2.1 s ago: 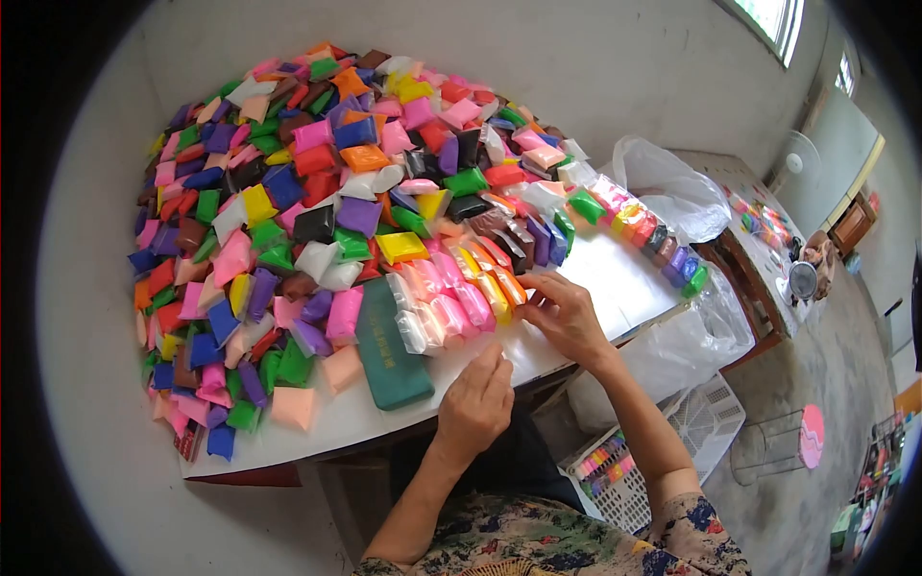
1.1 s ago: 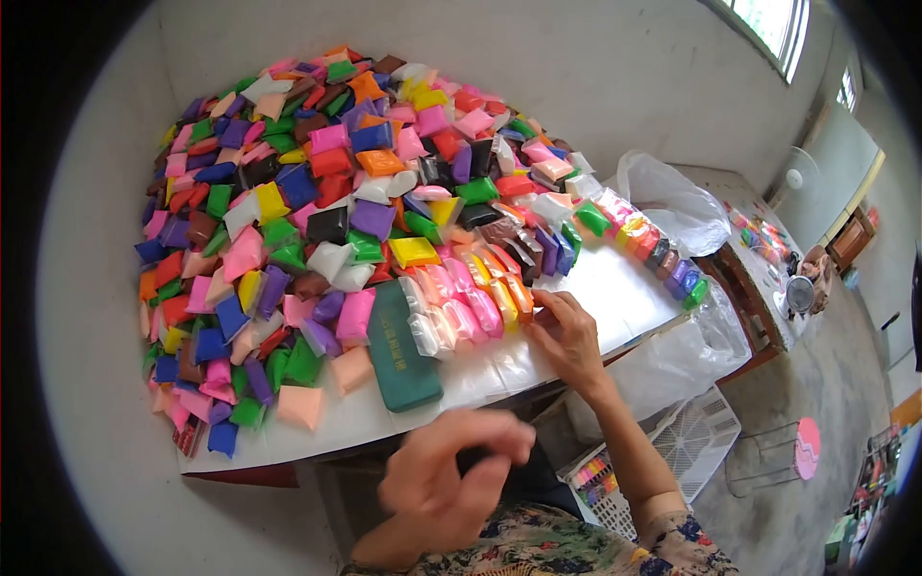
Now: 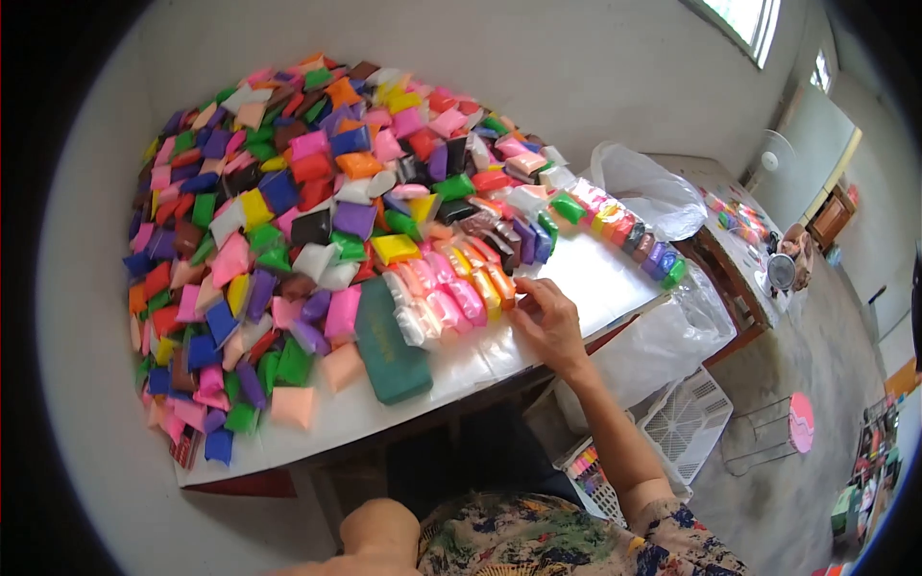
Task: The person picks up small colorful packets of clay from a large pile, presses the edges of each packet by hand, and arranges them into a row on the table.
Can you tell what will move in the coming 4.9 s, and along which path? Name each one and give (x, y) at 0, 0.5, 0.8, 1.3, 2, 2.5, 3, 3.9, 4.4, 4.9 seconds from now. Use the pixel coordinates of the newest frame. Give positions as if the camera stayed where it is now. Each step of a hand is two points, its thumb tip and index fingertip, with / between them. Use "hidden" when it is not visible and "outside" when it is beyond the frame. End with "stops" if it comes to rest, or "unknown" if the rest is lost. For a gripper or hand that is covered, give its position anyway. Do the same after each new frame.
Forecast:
red clay packet: (422, 143) (422, 143) (422, 143) (422, 143) (422, 143) (419, 141) (418, 135) (550, 321) (540, 327) (534, 336)
left hand: outside (506, 369)/(508, 360) (502, 363)/(500, 359) (501, 367)/(500, 359) (503, 369)/(499, 361) (504, 368)/(497, 364) (506, 365)/(498, 356) (506, 365)/(496, 356) (502, 368)/(497, 351) (501, 373)/(498, 353)
right hand: (514, 310)/(515, 281) (510, 312)/(512, 282) (510, 312)/(513, 281) (541, 309)/(534, 276) (441, 137)/(439, 132) (424, 151)/(428, 144) (417, 154)/(431, 137) (542, 348)/(561, 306) (558, 344)/(553, 313) (541, 357)/(534, 318)

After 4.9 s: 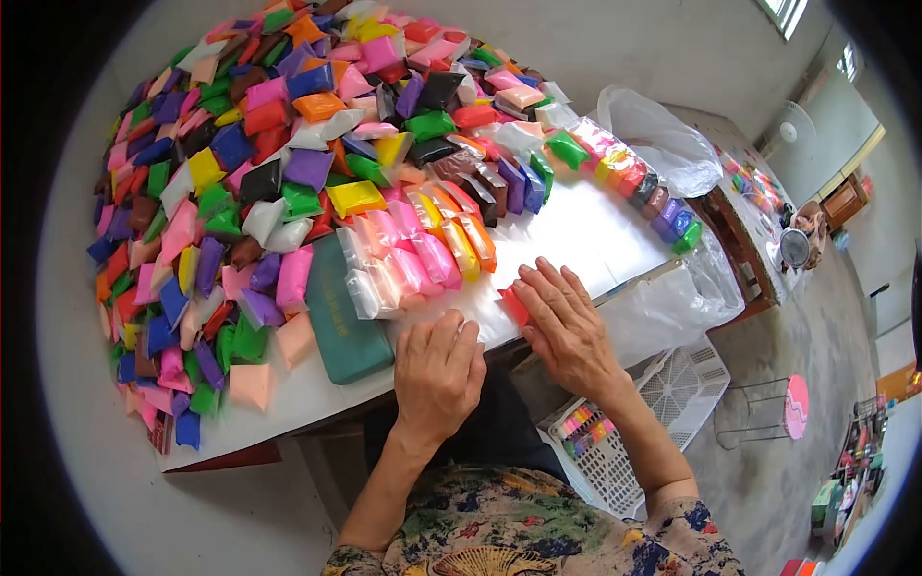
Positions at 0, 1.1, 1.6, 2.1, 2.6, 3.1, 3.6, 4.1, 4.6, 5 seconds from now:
red clay packet: (517, 305) (525, 302) (529, 292) (531, 294) (529, 294) (537, 293) (530, 310) (535, 245) (498, 234) (494, 233)
left hand: (476, 349)/(471, 325) (501, 311)/(500, 295) (508, 320)/(505, 313) (512, 325)/(508, 328) (510, 328)/(506, 327) (512, 333)/(510, 319) (502, 327)/(504, 314) (504, 332)/(504, 318) stops
right hand: (526, 330)/(518, 283) (527, 327)/(531, 279) (543, 322)/(551, 313) (555, 325)/(564, 318) (539, 288)/(561, 248) (532, 313)/(545, 293) (535, 323)/(554, 309) (528, 261)/(551, 248) (513, 259)/(514, 236) (514, 258)/(516, 232)

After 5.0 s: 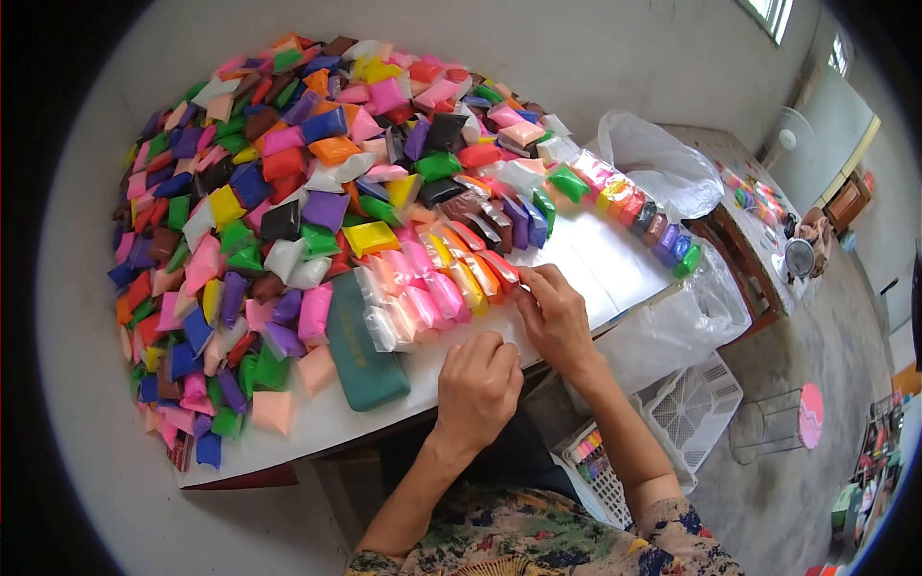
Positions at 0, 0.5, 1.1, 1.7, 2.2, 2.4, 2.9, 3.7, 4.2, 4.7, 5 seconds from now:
black clay packet: (445, 132) (445, 132) (444, 133) (575, 269) (571, 282) (569, 286) (564, 298) (551, 313) (549, 314) (563, 324) (576, 307)
left hand: (515, 361)/(514, 352) (511, 361)/(507, 355) (508, 360)/(505, 355) (510, 361)/(507, 355) (511, 360)/(508, 355) (512, 361)/(508, 356) (512, 362)/(508, 355) (537, 343)/(531, 335) (542, 344)/(535, 342) (552, 359)/(553, 345) (574, 355)/(576, 336)
right hand: (519, 292)/(520, 268) (531, 259)/(530, 241) (440, 125)/(466, 123) (578, 251)/(579, 234) (550, 316)/(554, 277) (551, 324)/(554, 282) (561, 318)/(567, 274) (569, 339)/(576, 331) (569, 338)/(575, 335) (575, 322)/(592, 307) (564, 314)/(572, 295)

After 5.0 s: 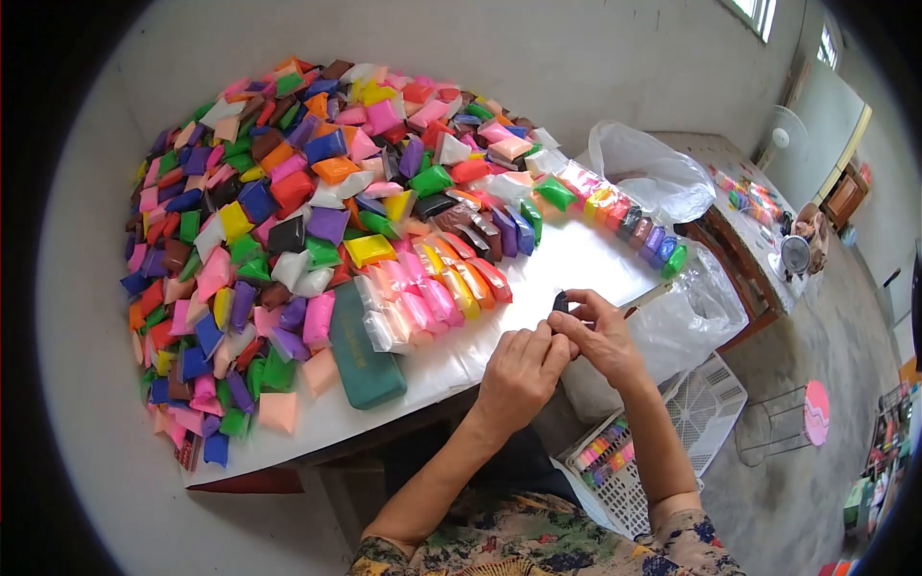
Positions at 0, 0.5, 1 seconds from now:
black clay packet: (560, 307) (513, 264) (502, 265)
left hand: (559, 352)/(559, 334) (502, 358)/(506, 338) (507, 363)/(512, 344)
right hand: (549, 314)/(559, 297) (517, 294)/(511, 242) (517, 290)/(510, 261)

